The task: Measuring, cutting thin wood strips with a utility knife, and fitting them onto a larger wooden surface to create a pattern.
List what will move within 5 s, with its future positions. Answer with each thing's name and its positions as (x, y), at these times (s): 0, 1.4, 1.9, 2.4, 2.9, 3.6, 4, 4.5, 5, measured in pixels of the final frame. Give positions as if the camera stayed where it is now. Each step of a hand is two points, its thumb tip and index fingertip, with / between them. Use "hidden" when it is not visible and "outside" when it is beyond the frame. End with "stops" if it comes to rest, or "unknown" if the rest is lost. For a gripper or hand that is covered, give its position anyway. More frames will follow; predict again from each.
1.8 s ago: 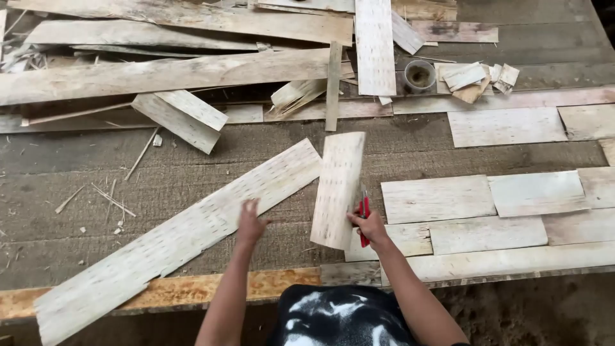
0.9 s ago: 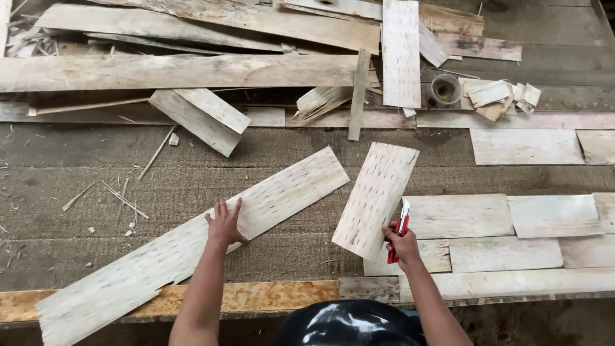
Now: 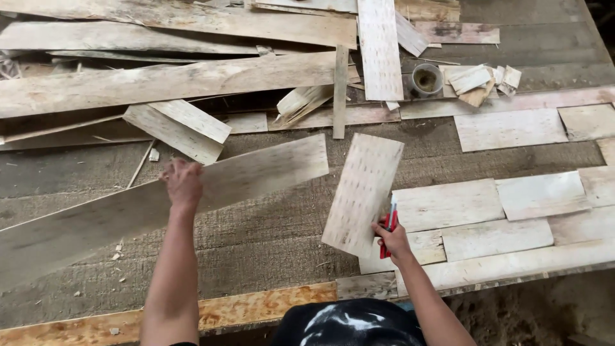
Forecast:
red utility knife: (389, 225) (360, 234) (350, 244) (342, 236) (325, 218) (298, 183) hidden hidden hidden
long speckled veneer sheet: (159, 205) (161, 213) (167, 214) (164, 129) (176, 139) stops
short rectangular veneer piece: (363, 194) (326, 218) (313, 239) (302, 230) (297, 224) (295, 220) stops
left hand: (197, 173)/(199, 171) (220, 202)/(220, 207) (213, 220)/(197, 223) (211, 147)/(201, 151) (285, 226)/(276, 207) (280, 197)/(274, 184) stops
right hand: (373, 224)/(379, 221) (346, 240)/(348, 234) (340, 257)/(342, 251) (328, 247)/(330, 239) (322, 235)/(324, 227) (297, 198)/(302, 193) (277, 187)/(272, 172) stops

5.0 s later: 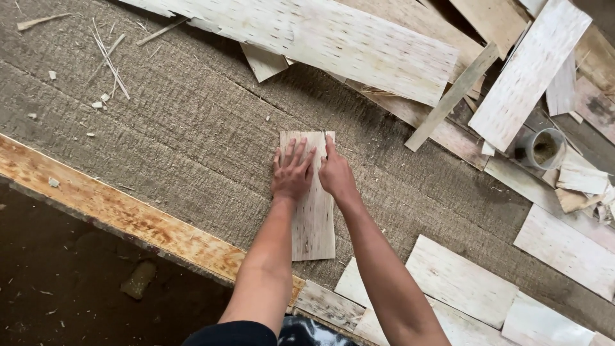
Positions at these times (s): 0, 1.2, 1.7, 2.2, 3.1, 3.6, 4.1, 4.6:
red utility knife: hidden hidden hidden hidden (326, 178) (327, 184) (327, 189) (327, 191)
left hand: (312, 164)/(316, 148) (311, 163)/(315, 149) (312, 165)/(314, 149) (313, 166)/(315, 149) (314, 164)/(315, 150) (315, 163)/(316, 148) (315, 164)/(316, 148) (315, 172)/(318, 163)
right hand: (321, 161)/(324, 137) (315, 167)/(321, 142) (314, 174)/(321, 148) (316, 188)/(322, 162) (318, 205)/(324, 178) (319, 211)/(324, 185) (321, 218)/(325, 191) (321, 216)/(325, 191)

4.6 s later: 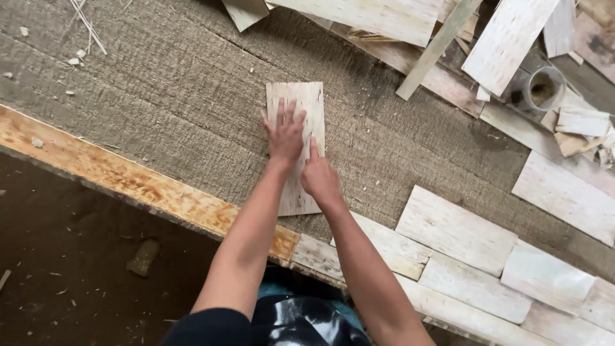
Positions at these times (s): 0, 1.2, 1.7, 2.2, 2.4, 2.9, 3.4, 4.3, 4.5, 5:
red utility knife: (312, 136) (314, 153) (313, 168) (316, 175) (317, 177) (320, 156) hidden hidden hidden (353, 184)
short rectangular veneer piece: (299, 149) (296, 146) (296, 146) (297, 146) (297, 148) (302, 129) (305, 119) stops
left hand: (302, 125)/(305, 115) (302, 145)/(306, 130) (302, 145)/(305, 131) (304, 156)/(302, 136) (308, 213)/(300, 169) (310, 196)/(298, 159) (310, 169)/(309, 144) (312, 169)/(308, 142) (312, 168)/(308, 142) (283, 165)/(280, 132)
right hand: (307, 162)/(310, 138) (306, 179)/(312, 153) (308, 193)/(314, 168) (306, 201)/(312, 175) (306, 204)/(313, 177) (311, 181)/(317, 157) (310, 168)/(322, 142) (317, 193)/(321, 168) (316, 208)/(321, 183) (343, 194)/(346, 196)

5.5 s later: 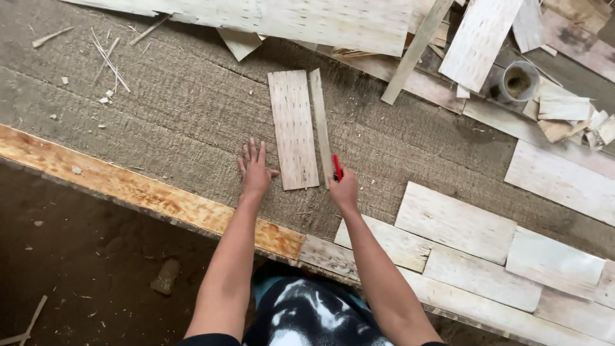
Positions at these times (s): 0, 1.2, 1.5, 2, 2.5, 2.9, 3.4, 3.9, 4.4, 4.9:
red utility knife: (336, 167) (322, 164) (327, 173) (343, 186) (424, 226) (541, 271) (568, 276) (598, 273) outside outside
short rectangular veneer piece: (293, 130) (296, 132) (298, 144) (313, 155) (375, 183) (461, 205) (495, 232) (519, 233) (600, 243) (594, 233)
narrow veneer strip: (322, 127) (221, 86) (207, 93) outside outside outside outside hidden hidden hidden
left hand: (278, 174)/(263, 143) (235, 138)/(232, 147) (218, 151)/(208, 149) (300, 67)/(280, 43) (356, 132)/(346, 120) (413, 181)/(400, 181) (459, 208)/(453, 187) (472, 204)/(465, 193) (550, 224)/(549, 212) (542, 220)/(539, 210)
right hand: (325, 177)/(333, 175) (302, 178)/(314, 176) (307, 186)/(315, 186) (328, 197)/(333, 196) (409, 237)/(414, 232) (537, 262)/(526, 260) (546, 268)/(547, 273) (581, 271)/(585, 268) outside outside

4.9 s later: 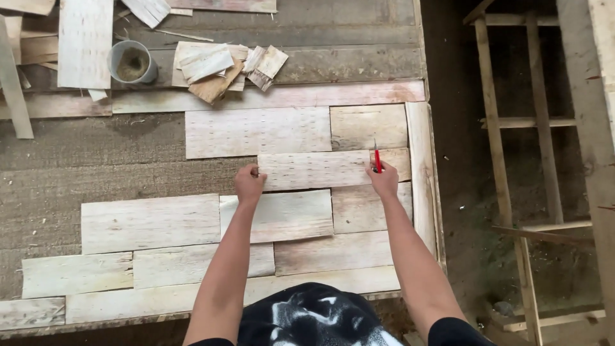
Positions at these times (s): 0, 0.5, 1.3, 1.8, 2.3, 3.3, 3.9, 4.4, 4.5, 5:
red utility knife: (378, 160) (377, 160) (364, 173) (342, 196) (342, 198) (337, 196) (297, 211) (295, 211) (299, 213) (373, 179)
left hand: (266, 177)/(258, 169) (267, 179)/(258, 167) (257, 194)/(251, 179) (251, 249)/(249, 198) (249, 246)/(250, 198) (248, 244)/(252, 198) (248, 243)/(250, 197) (248, 244)/(249, 196) (248, 245)/(249, 196) (265, 186)/(253, 171)
right hand: (365, 171)/(370, 162) (365, 171)/(369, 163) (353, 183)/(355, 180) (331, 207)/(334, 204) (331, 207)/(334, 203) (327, 208)/(333, 199) (297, 236)/(298, 197) (297, 238)/(298, 198) (295, 237)/(299, 199) (364, 183)/(366, 178)

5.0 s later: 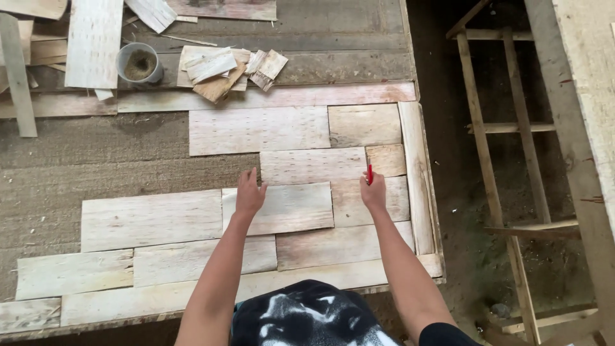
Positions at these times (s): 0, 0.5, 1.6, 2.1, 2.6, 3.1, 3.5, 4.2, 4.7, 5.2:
red utility knife: (370, 174) (375, 169) (375, 169) (367, 183) (300, 241) (206, 303) (191, 312) (158, 279) (83, 266) (69, 248)
left hand: (267, 183)/(255, 168) (269, 183)/(261, 168) (270, 183)/(263, 167) (260, 203)/(262, 189) (213, 323)/(220, 312) outside/(163, 344) outside outside outside outside
right hand: (362, 177)/(364, 174) (364, 175)/(367, 171) (362, 177)/(372, 169) (355, 188)/(360, 182) (296, 253)/(297, 248) (208, 316)/(205, 314) (180, 323)/(185, 311) (146, 290)/(153, 280) (71, 279)/(77, 271) (54, 263)/(66, 255)

